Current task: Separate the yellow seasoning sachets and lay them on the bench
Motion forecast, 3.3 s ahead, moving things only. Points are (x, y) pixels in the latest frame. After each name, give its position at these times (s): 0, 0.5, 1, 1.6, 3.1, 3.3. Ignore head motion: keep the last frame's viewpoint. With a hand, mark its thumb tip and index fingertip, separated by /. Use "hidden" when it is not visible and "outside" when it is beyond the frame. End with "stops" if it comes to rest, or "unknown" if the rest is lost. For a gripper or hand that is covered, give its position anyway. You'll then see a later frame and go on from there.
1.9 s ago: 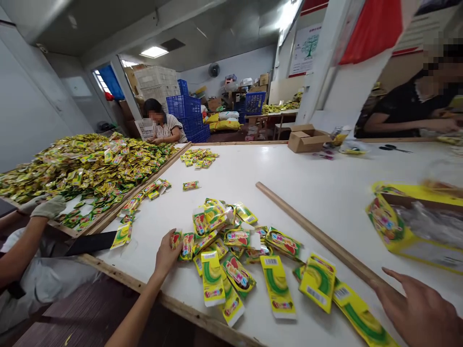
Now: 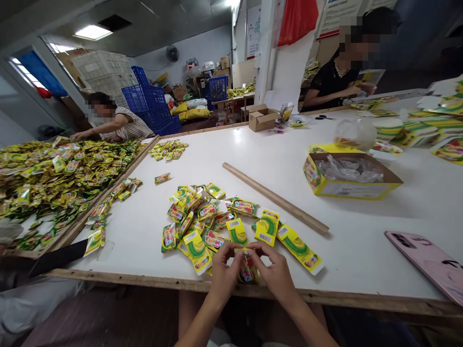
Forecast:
yellow-green seasoning sachet: (247, 267) (271, 272) hidden hidden hidden hidden
yellow-green seasoning sachet: (197, 251) (197, 251) (201, 245) (244, 267) stops
left hand: (242, 251)/(243, 249) (225, 260)/(232, 247) (196, 248)/(205, 241) (239, 262)/(237, 249) (235, 252)/(237, 249) (235, 251)/(236, 250)
right hand: (250, 249)/(247, 249) (270, 262)/(265, 258) unknown

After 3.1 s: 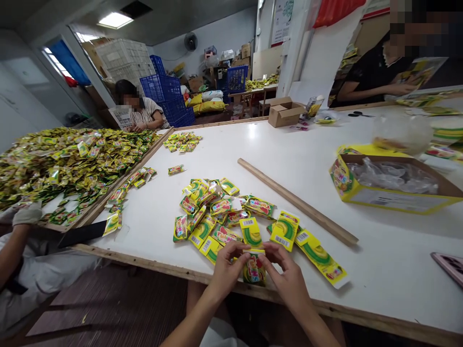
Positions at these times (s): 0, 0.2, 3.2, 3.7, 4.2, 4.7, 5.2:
yellow-green seasoning sachet: (321, 258) (321, 258) hidden hidden (265, 256) (261, 268) (261, 269)
left hand: (249, 252)/(251, 249) (250, 251)/(250, 250) (251, 264)/(254, 258) (253, 266)/(257, 260) (257, 275)/(252, 247) (254, 269)/(258, 250) (255, 257)/(256, 243)
right hand: (261, 254)/(261, 249) (261, 253)/(266, 261) unknown

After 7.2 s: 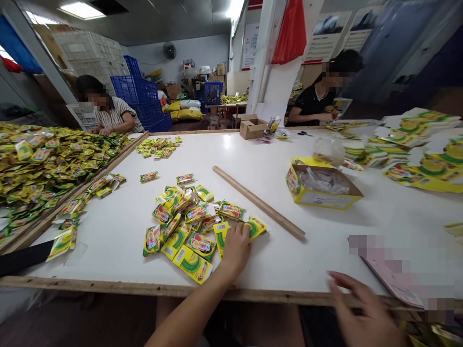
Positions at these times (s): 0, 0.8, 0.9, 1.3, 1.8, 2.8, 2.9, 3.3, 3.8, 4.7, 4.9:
yellow-green seasoning sachet: (245, 231) (236, 270) (236, 269) (234, 270) (235, 268) hidden hidden hidden hidden hidden hidden
yellow-green seasoning sachet: (222, 236) (222, 236) (222, 236) (222, 236) (222, 236) (225, 233) (228, 238) (236, 263) (238, 271) stops
left hand: (249, 243)/(251, 229) (233, 270)/(233, 252) (231, 261)/(232, 252) (231, 260)/(232, 251) (232, 252)/(234, 252) (229, 253)/(234, 245) (227, 246)/(233, 245) (231, 254)/(229, 242) (232, 259)/(234, 255) stops
right hand: (334, 285)/(337, 277) (243, 263)/(241, 252) (241, 256)/(240, 250) (239, 257)/(237, 249) (238, 250)/(237, 251) unknown

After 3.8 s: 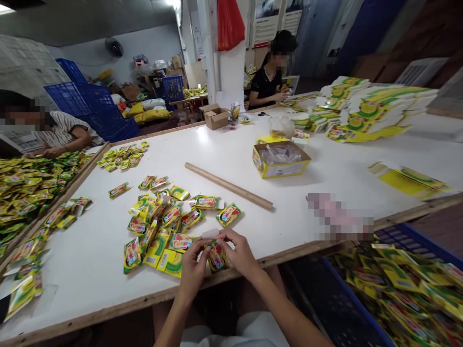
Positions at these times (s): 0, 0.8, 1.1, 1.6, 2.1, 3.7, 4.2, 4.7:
yellow-green seasoning sachet: (216, 255) (213, 256) (214, 256) (233, 247) hidden hidden hidden hidden
yellow-green seasoning sachet: (229, 215) (229, 215) (229, 215) (229, 215) (230, 215) (214, 255) (233, 251) hidden
yellow-green seasoning sachet: (171, 216) (171, 216) (171, 216) (171, 216) (171, 216) (171, 216) (171, 216) (187, 218)
left hand: (210, 247)/(212, 243) (209, 243)/(211, 240) (210, 244)/(211, 242) (211, 255)/(209, 240) (230, 226)/(227, 209) (207, 238)/(209, 237) (204, 237)/(207, 228) (197, 224)/(180, 209)
right hand: (219, 239)/(216, 241) (215, 241)/(214, 240) (215, 241)/(214, 241) (240, 243)/(239, 233) (297, 239)/(300, 235) (211, 236)/(211, 237) (229, 245)/(227, 241) unknown

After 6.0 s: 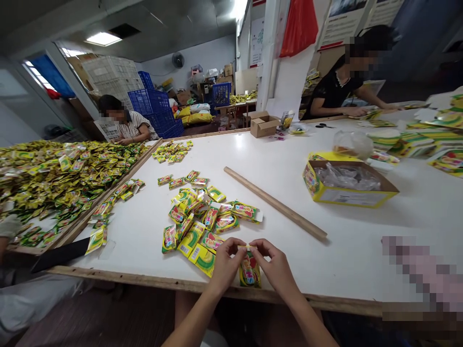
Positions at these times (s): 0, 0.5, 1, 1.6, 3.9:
yellow-green seasoning sachet: (250, 267) (284, 271) hidden hidden hidden
yellow-green seasoning sachet: (246, 212) (246, 212) (249, 213) (255, 266) hidden
left hand: (247, 247)/(246, 248) (244, 249)/(245, 239) (247, 218)/(253, 200) (250, 266)/(246, 248) (220, 230)/(218, 218)
right hand: (250, 246)/(250, 249) (279, 263)/(275, 259) unknown

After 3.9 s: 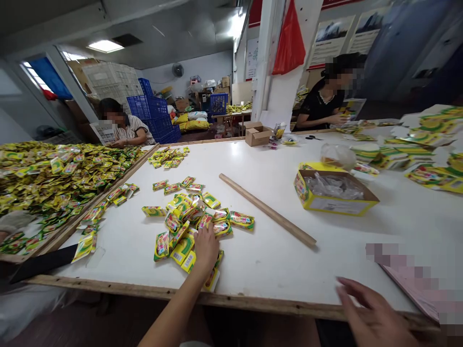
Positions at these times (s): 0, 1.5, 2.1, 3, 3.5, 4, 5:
yellow-green seasoning sachet: (217, 228) (238, 274) (238, 277) hidden hidden hidden hidden
yellow-green seasoning sachet: (179, 234) (179, 234) (179, 234) (179, 234) (183, 227) (242, 272) (239, 274)
left hand: (215, 236)/(213, 224) (235, 265)/(236, 259) (235, 260)/(235, 257) (210, 250)/(206, 237) (179, 232)/(173, 223) (241, 269)/(236, 250) (238, 255)/(237, 254)
right hand: (343, 287)/(343, 280) (244, 258)/(239, 261) (240, 260)/(238, 258) unknown

